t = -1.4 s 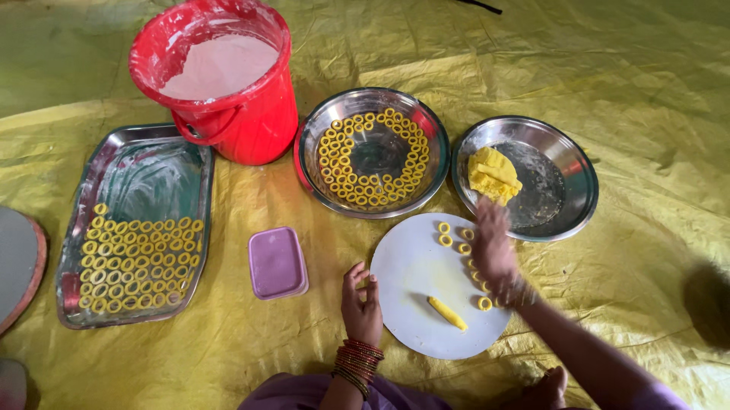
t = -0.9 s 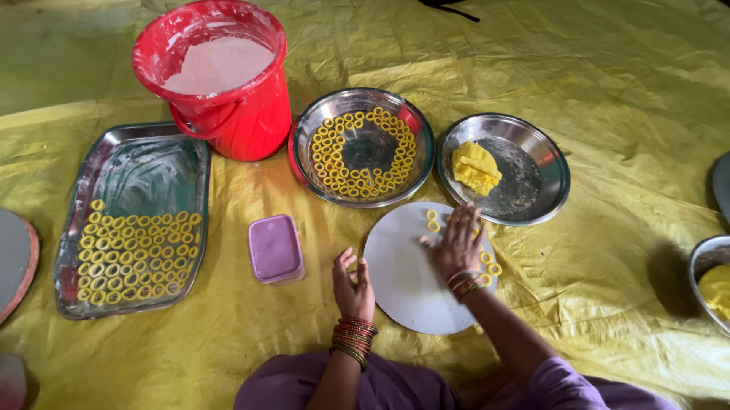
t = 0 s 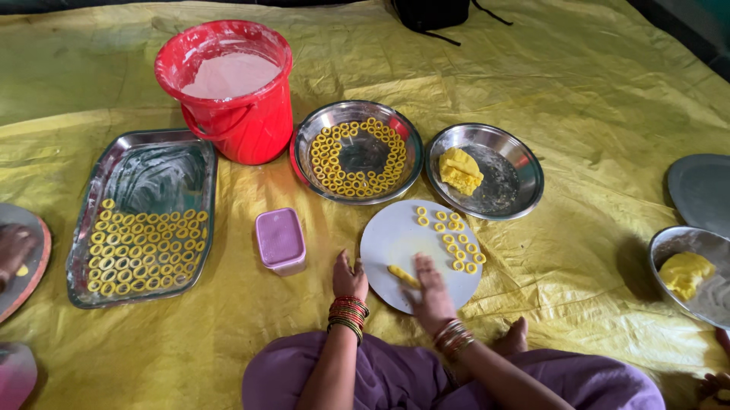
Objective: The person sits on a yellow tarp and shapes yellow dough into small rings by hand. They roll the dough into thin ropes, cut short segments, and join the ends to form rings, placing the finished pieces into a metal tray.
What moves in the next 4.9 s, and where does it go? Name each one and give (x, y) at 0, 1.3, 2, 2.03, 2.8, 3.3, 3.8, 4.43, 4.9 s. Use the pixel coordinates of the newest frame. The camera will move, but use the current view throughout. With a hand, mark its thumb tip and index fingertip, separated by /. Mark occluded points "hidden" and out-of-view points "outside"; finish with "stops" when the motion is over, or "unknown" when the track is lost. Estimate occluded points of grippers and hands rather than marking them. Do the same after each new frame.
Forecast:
left hand: (358, 257)/(345, 247) (370, 304)/(365, 303) (353, 277)/(350, 263) (354, 276)/(351, 263) (344, 262)/(335, 252) (339, 261)/(327, 250) (341, 260)/(329, 250) (340, 264)/(329, 254) (344, 266)/(332, 257)
right hand: (403, 289)/(420, 258) (488, 263)/(491, 264) (394, 305)/(430, 273) (392, 298)/(428, 266) (381, 285)/(397, 250) (370, 328)/(393, 286) (362, 286)/(391, 252) (366, 293)/(395, 259) (389, 266)/(422, 236)

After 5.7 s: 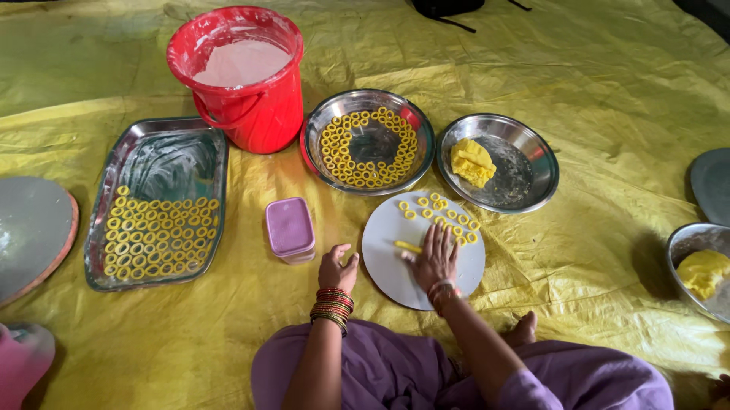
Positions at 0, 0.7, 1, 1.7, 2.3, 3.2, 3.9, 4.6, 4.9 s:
yellow dough rope: (419, 249) (420, 286) (419, 281) (439, 252) (439, 252) (435, 262) (440, 244) (436, 255) (431, 264)
left hand: (357, 254)/(347, 246) (405, 283)/(411, 276) (415, 282)/(416, 273) (384, 253)/(386, 242) (393, 253)/(383, 231) (391, 251)/(383, 232) (385, 255)/(377, 235) (379, 253)/(370, 233) (380, 254)/(370, 234)
right hand: (399, 255)/(432, 226) (423, 292)/(427, 279) (422, 289)/(424, 277) (411, 260)/(416, 244) (490, 156)/(487, 148) (410, 281)/(434, 244) (408, 257)/(441, 228) (404, 275)/(436, 245) (398, 287)/(432, 252)

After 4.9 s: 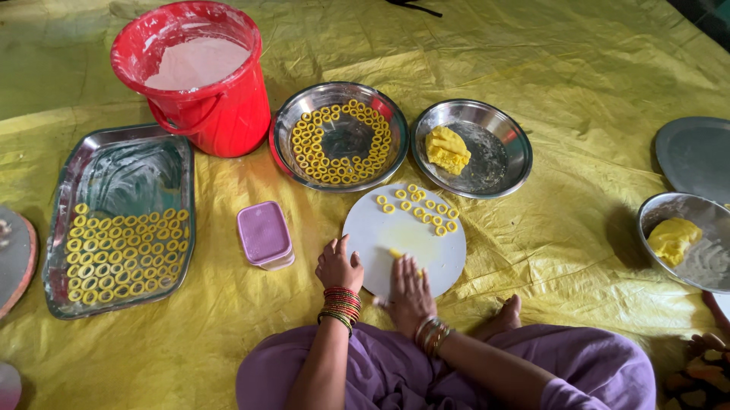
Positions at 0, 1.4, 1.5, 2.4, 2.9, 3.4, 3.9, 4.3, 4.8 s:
yellow dough rope: (407, 262) (402, 266) (401, 267) (395, 270) (410, 269) (410, 266) (407, 260) (401, 268) (399, 269)
left hand: (356, 255)/(345, 236) (347, 256)/(340, 238) (346, 256)/(340, 238) (361, 275)/(371, 255) (380, 282)/(390, 269) (413, 348)/(407, 334) (349, 264)/(345, 257) (344, 257)/(338, 246) (340, 255)/(333, 243)
right hand: (376, 288)/(407, 250) (360, 280)/(385, 241) (361, 274)/(388, 236) (402, 288)/(411, 265) (428, 273)/(427, 265) (394, 297)/(418, 259) (398, 289)/(416, 251) (382, 310)/(405, 264) (371, 303)/(394, 262)

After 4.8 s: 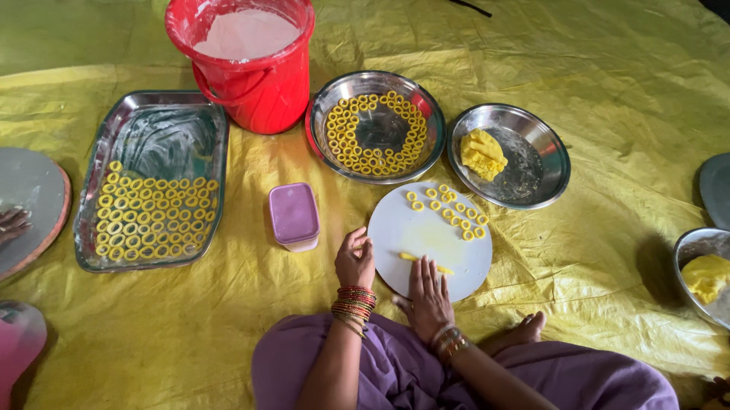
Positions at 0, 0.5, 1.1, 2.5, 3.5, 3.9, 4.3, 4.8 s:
yellow dough rope: (425, 263) (432, 249) (433, 253) (419, 273) (430, 239) (419, 276) (436, 234) (430, 269)
right hand: (393, 292)/(420, 256) (383, 245)/(414, 214) (381, 257)/(411, 224) (396, 306)/(419, 265) (411, 242)/(442, 209) (409, 301)/(434, 263) (428, 259)/(455, 225) (435, 292)/(459, 257)

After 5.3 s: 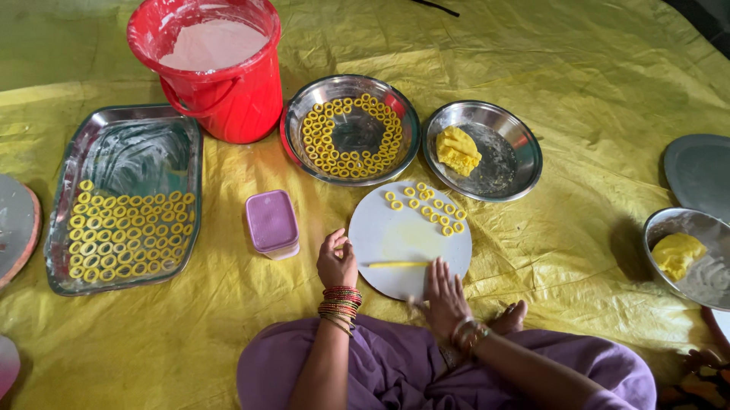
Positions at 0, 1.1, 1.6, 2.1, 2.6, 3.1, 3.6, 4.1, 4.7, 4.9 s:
yellow dough rope: (405, 264) (412, 247) (415, 237) (418, 237) (418, 239) (418, 244) (414, 265) (411, 265) (408, 270) (415, 256)
right hand: (411, 295)/(434, 258) (359, 265)/(382, 226) (367, 240)/(399, 209) (377, 237)/(412, 210) (382, 246)/(413, 218) (382, 252)/(415, 222) (366, 296)/(391, 255) (359, 284)/(369, 243) (357, 279)/(367, 239) (356, 253)/(379, 217)

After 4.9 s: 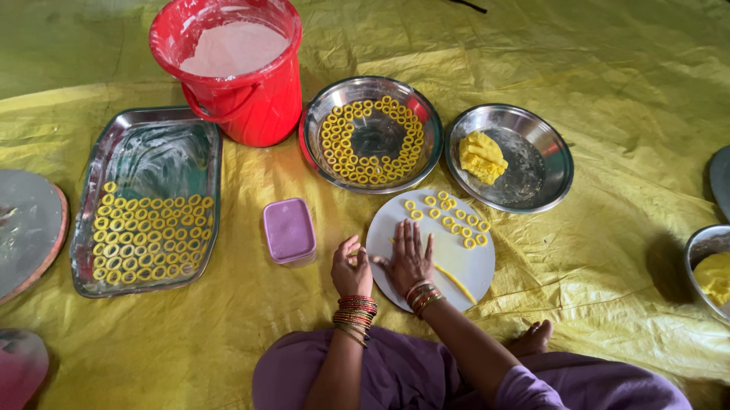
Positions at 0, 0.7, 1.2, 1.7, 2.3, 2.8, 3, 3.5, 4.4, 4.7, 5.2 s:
yellow dough rope: (436, 268) (433, 271) (437, 259) (446, 257) (435, 278) (435, 268) (437, 266) (437, 263) (431, 285) (436, 276) (431, 283)
right hand: (373, 261)/(398, 226) (387, 276)/(418, 241) (408, 251)/(440, 219) (410, 268)/(446, 237) (386, 274)/(411, 239) (381, 264)/(407, 230) (376, 257)/(401, 221) (376, 252)/(398, 221) (372, 273)/(384, 233) stops

